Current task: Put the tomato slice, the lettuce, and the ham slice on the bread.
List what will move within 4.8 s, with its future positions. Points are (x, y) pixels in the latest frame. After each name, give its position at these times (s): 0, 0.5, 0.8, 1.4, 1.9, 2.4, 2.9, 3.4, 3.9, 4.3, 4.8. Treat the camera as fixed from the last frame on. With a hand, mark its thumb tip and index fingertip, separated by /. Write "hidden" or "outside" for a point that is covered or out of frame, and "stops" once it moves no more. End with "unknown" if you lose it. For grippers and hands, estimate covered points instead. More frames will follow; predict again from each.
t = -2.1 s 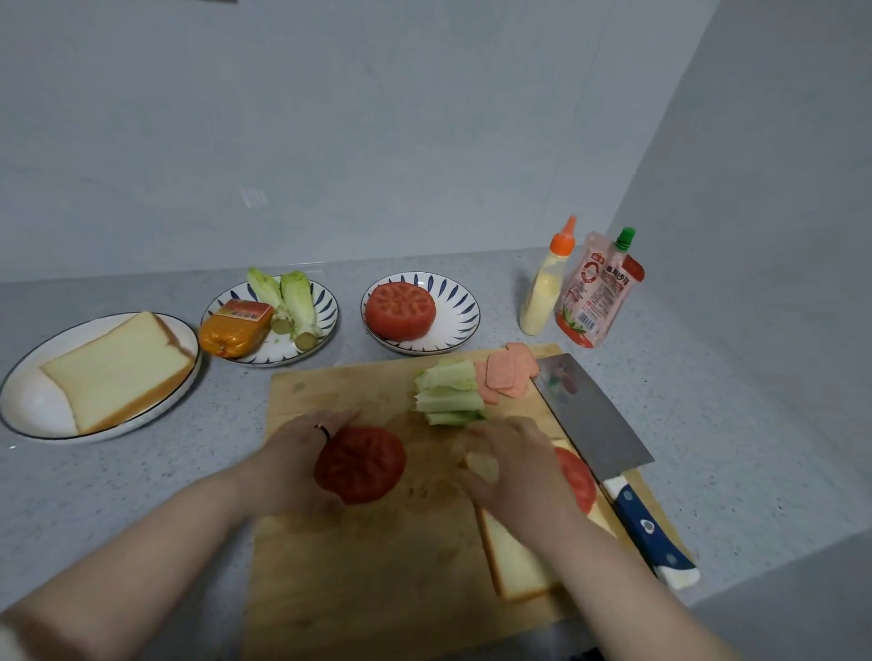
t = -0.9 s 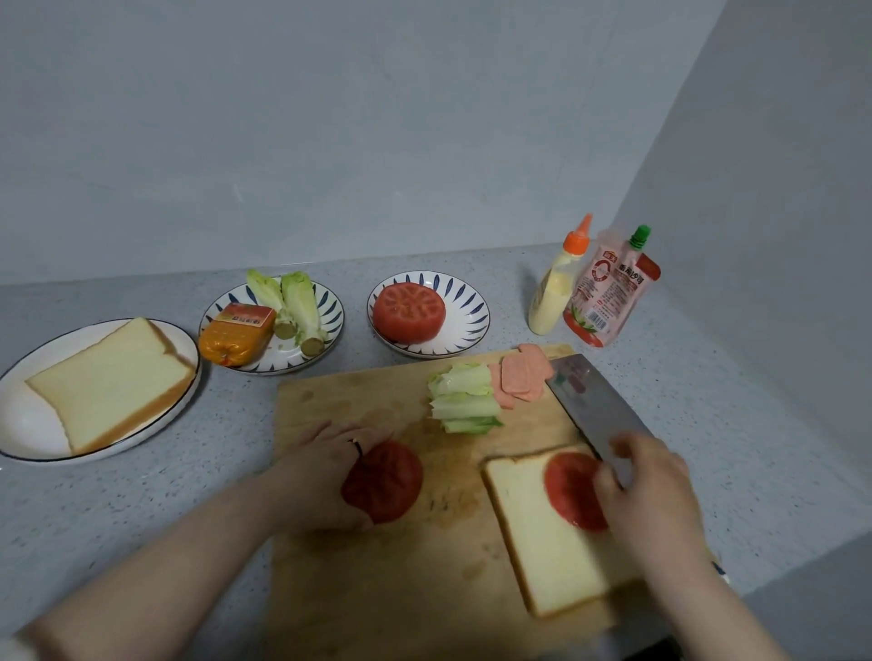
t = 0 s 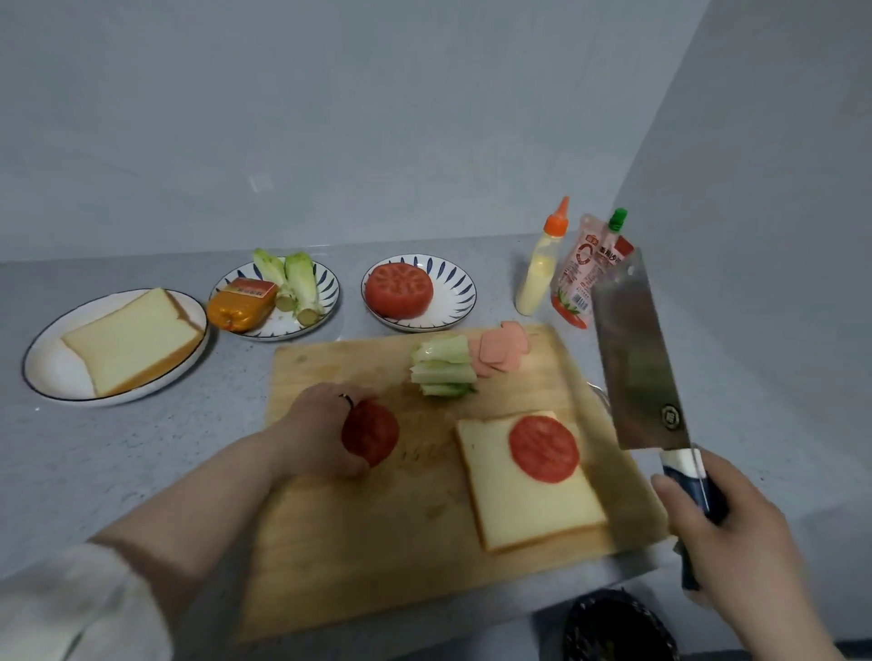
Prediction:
large tomato slice: (367, 431) (360, 436) (357, 437) (430, 428) (525, 478) (514, 487) (514, 484) (475, 493) stops
cleaver with blue handle: (651, 399) (420, 527) (390, 530) (427, 528) (652, 570) (740, 537) (753, 464) (701, 483) (665, 477) (674, 439) (638, 414)
left hand: (376, 458)/(381, 384) (352, 464)/(367, 386) (352, 465)/(364, 389) (424, 458)/(440, 381) (539, 509)/(521, 419) (544, 518)/(514, 426) (563, 539)/(513, 413) (475, 427)/(464, 401) (432, 421)/(429, 403) (429, 384)/(423, 367) (443, 351)/(429, 319)
right hand: (652, 479)/(649, 452) (433, 596)/(423, 573) (405, 603)/(389, 593) (456, 614)/(434, 586) (648, 636)/(633, 619) (708, 569)/(722, 559) (707, 505)/(697, 504) (664, 533)/(652, 515) (623, 529)/(614, 510) (626, 496)/(620, 491) (587, 458)/(605, 463)

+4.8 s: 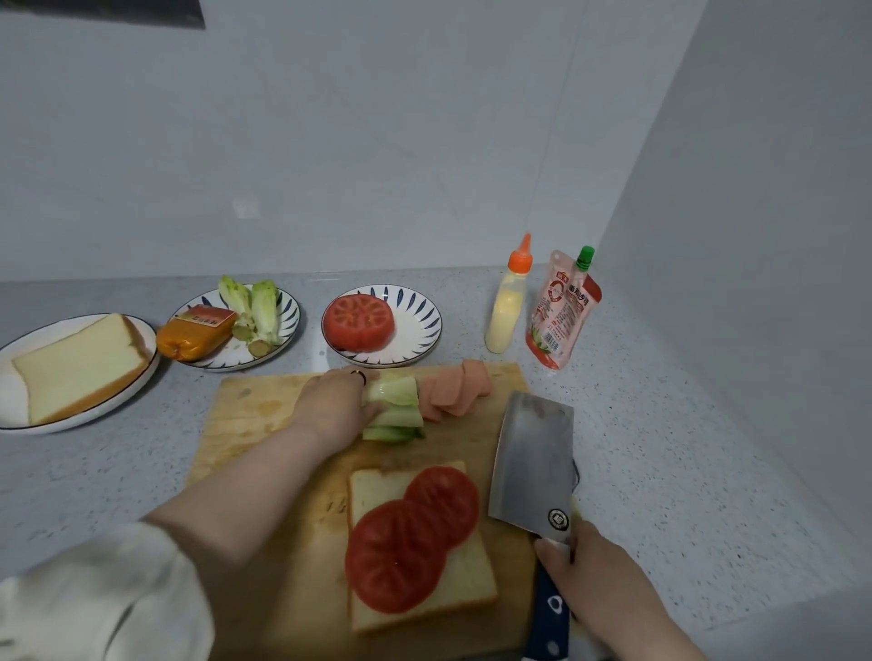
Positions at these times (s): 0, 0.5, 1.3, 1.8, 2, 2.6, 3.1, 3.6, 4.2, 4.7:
cleaver with blue handle: (535, 497) (497, 458) stops
small pale lettuce piece: (392, 391) (394, 390) (410, 458) (384, 470) (381, 488) (386, 492) (393, 485) stops
triangular pale lettuce leaf: (395, 417) (395, 417) (395, 417) (395, 417) (395, 417) (395, 417) (387, 416) (382, 412) (409, 440) (398, 529)
left hand: (386, 392)/(377, 356) (384, 378)/(381, 363) (403, 452)/(404, 434) (377, 473)/(379, 427) (370, 493)/(380, 454) (365, 504)/(378, 476) (369, 414)/(371, 381) (378, 404)/(380, 381) (402, 464)/(397, 440) (389, 558)/(389, 539)
right hand: (529, 523)/(548, 531) (539, 452)/(552, 480) (413, 458)/(407, 411) (390, 471)/(382, 444) (379, 487)/(375, 464) (392, 488)/(378, 460) (399, 415)/(393, 393) (393, 431)/(399, 421) (428, 441)/(432, 439) (417, 542)/(417, 537)

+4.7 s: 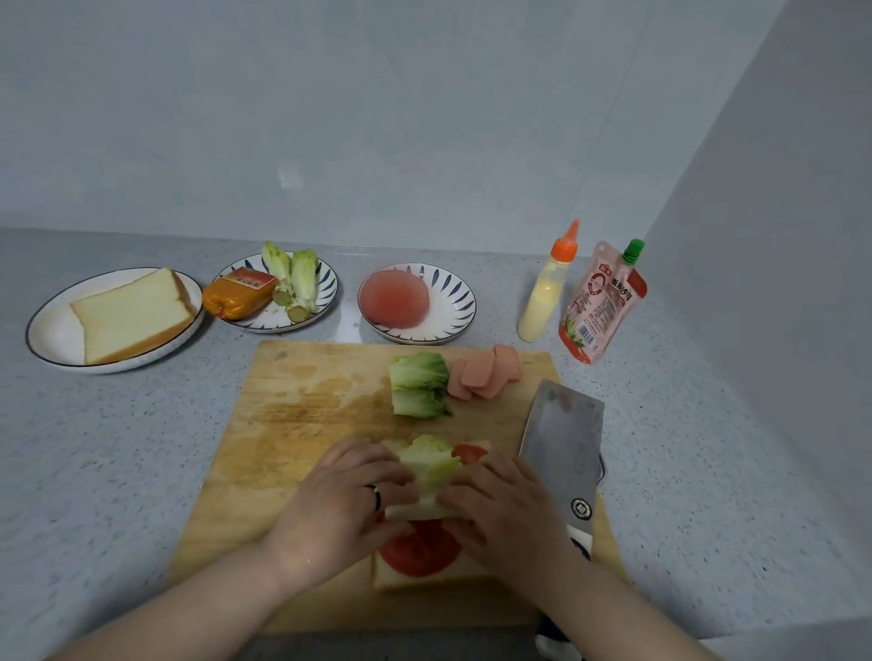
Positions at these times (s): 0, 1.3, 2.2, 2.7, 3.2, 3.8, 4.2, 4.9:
triangular pale lettuce leaf: (425, 497) (409, 484) stops
bunch of green lettuce leaves: (420, 384) (416, 391) (455, 380) (455, 433) (484, 452) (471, 487) (458, 500) (452, 500)
left hand: (417, 523)/(416, 507) (411, 392)/(386, 367) (440, 365)/(430, 347) (434, 434)/(428, 415) (476, 475)/(437, 415) (445, 510)/(463, 500) (434, 540)/(440, 519) (437, 498)/(437, 423)
right hand: (444, 512)/(443, 508) (413, 373)/(407, 345) (436, 364)/(430, 346) (423, 429)/(431, 409) (492, 422)/(503, 420) (486, 444)/(500, 436) (474, 450)/(481, 446) (474, 461)/(480, 445)

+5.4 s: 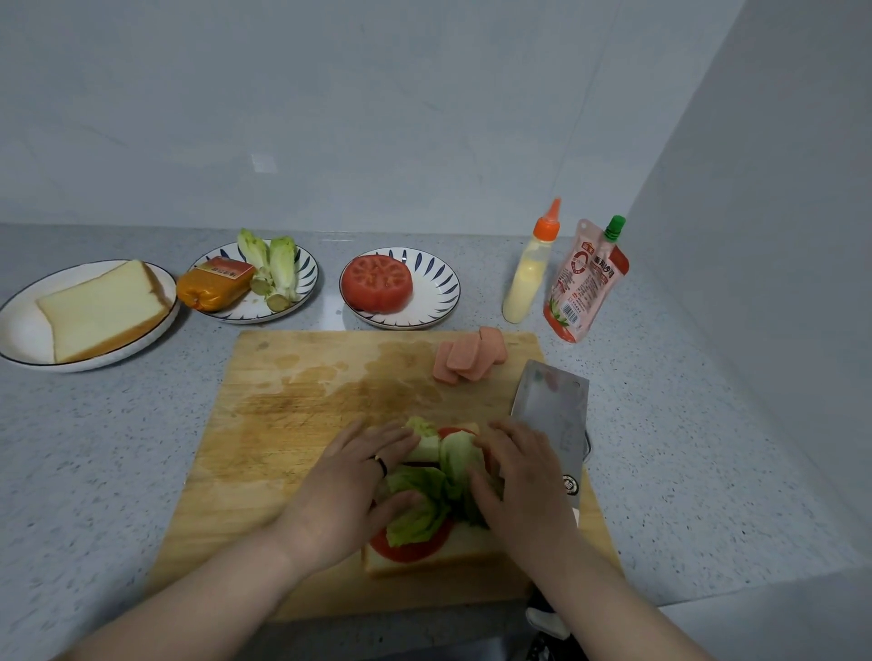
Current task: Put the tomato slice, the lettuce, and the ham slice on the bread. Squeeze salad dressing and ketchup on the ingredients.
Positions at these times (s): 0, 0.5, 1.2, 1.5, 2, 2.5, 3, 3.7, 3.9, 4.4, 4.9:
salad dressing bottle with orange nozzle: (527, 273) (527, 273) (527, 273) (527, 273) (530, 270) (532, 275) (497, 267) (430, 330) (408, 355) (395, 390) (403, 393)
small clear bottle cap: (556, 206) (556, 206) (556, 206) (556, 206) (556, 206) (562, 208) (599, 167) hidden hidden hidden (611, 308)
left hand: (429, 484)/(434, 416) (428, 482)/(433, 417) (413, 416)/(424, 395) (399, 359)/(401, 358) (437, 314)/(441, 310) (429, 309)/(432, 304) (449, 276)/(438, 267) (427, 384)/(416, 316) (398, 401)/(405, 333) (387, 415)/(400, 358) (400, 404)/(412, 368)
right hand: (466, 459)/(468, 435) (463, 480)/(458, 455) (475, 412)/(472, 398) (506, 358)/(505, 352) (512, 279)/(554, 257) (517, 269)/(536, 261) (493, 243)/(495, 251) (488, 203)/(528, 263) (464, 219)/(504, 256) (448, 269)/(481, 305) (595, 322)/(589, 303)

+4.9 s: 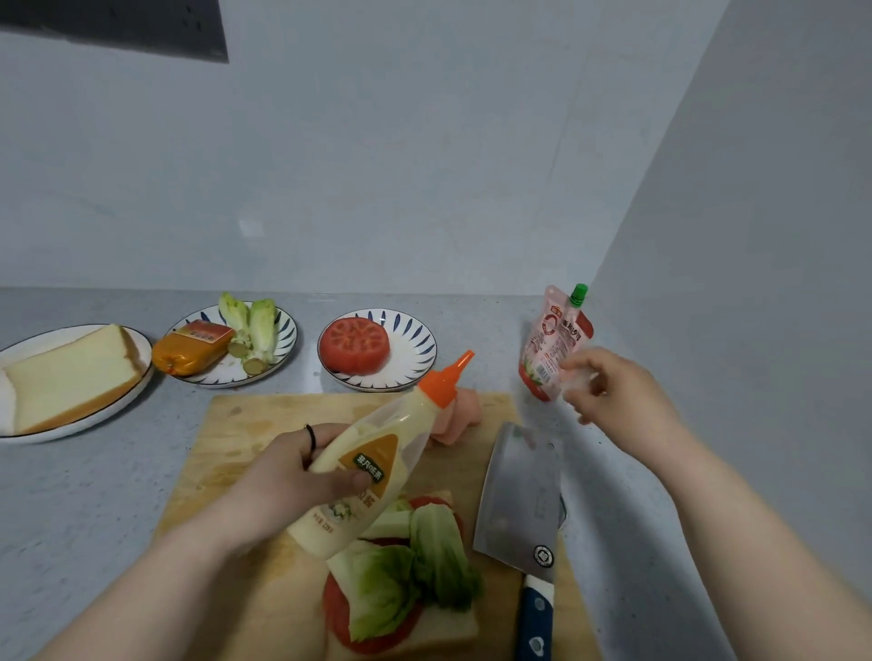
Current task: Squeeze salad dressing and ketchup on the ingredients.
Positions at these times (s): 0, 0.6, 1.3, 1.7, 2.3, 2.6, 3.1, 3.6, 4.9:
salad dressing bottle with orange nozzle: (371, 466) (432, 453) (413, 432) (389, 396) (380, 407) (377, 404) (380, 394) (390, 397) (381, 392)
small clear bottle cap: (570, 380) (610, 450) (607, 473) (607, 473) hidden hidden hidden hidden hidden
left hand: (368, 477)/(380, 440) (429, 448)/(433, 442) (361, 391)/(394, 404) (416, 422)/(405, 385) (414, 424)/(395, 367) (413, 430)/(392, 377) (411, 421)/(390, 373) (410, 405)/(398, 374) (417, 421)/(385, 340)
right hand: (560, 389)/(552, 372) (602, 467)/(597, 456) (391, 458)/(400, 402) (380, 366)/(378, 355) (373, 287)/(373, 206) (396, 274)/(403, 202) (388, 304)/(397, 230) (392, 361)/(394, 348) (368, 362)/(386, 331)

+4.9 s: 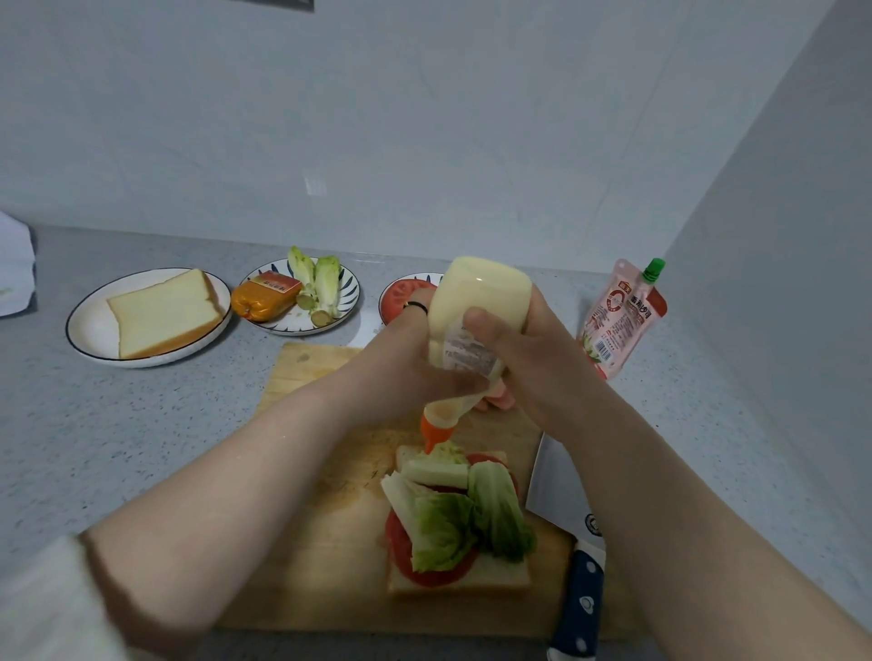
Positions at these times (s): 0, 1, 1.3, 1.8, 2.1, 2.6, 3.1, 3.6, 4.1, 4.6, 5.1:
salad dressing bottle with orange nozzle: (470, 339) (468, 347) (465, 345) (462, 349) (466, 336) (469, 342) (483, 335) (487, 355) (526, 364) (512, 368) (455, 364)
left hand: (492, 376)/(466, 295) (468, 340)/(457, 343) (466, 340)/(454, 343) (460, 339)/(456, 335) (460, 329)/(464, 319) (466, 330)/(475, 313) (479, 379)/(457, 383) (495, 379)/(495, 356) (522, 365)/(508, 351) (507, 369)/(500, 352) (461, 371)/(448, 347)
right hand: (452, 313)/(469, 285) (454, 309)/(467, 306) (450, 309)/(468, 305) (463, 377)/(455, 352) (471, 339)/(469, 326) (476, 342)/(471, 328) (489, 335)/(483, 324) (498, 348)/(489, 329) (531, 347)/(526, 328) (517, 353)/(509, 329) (455, 359)/(451, 338)

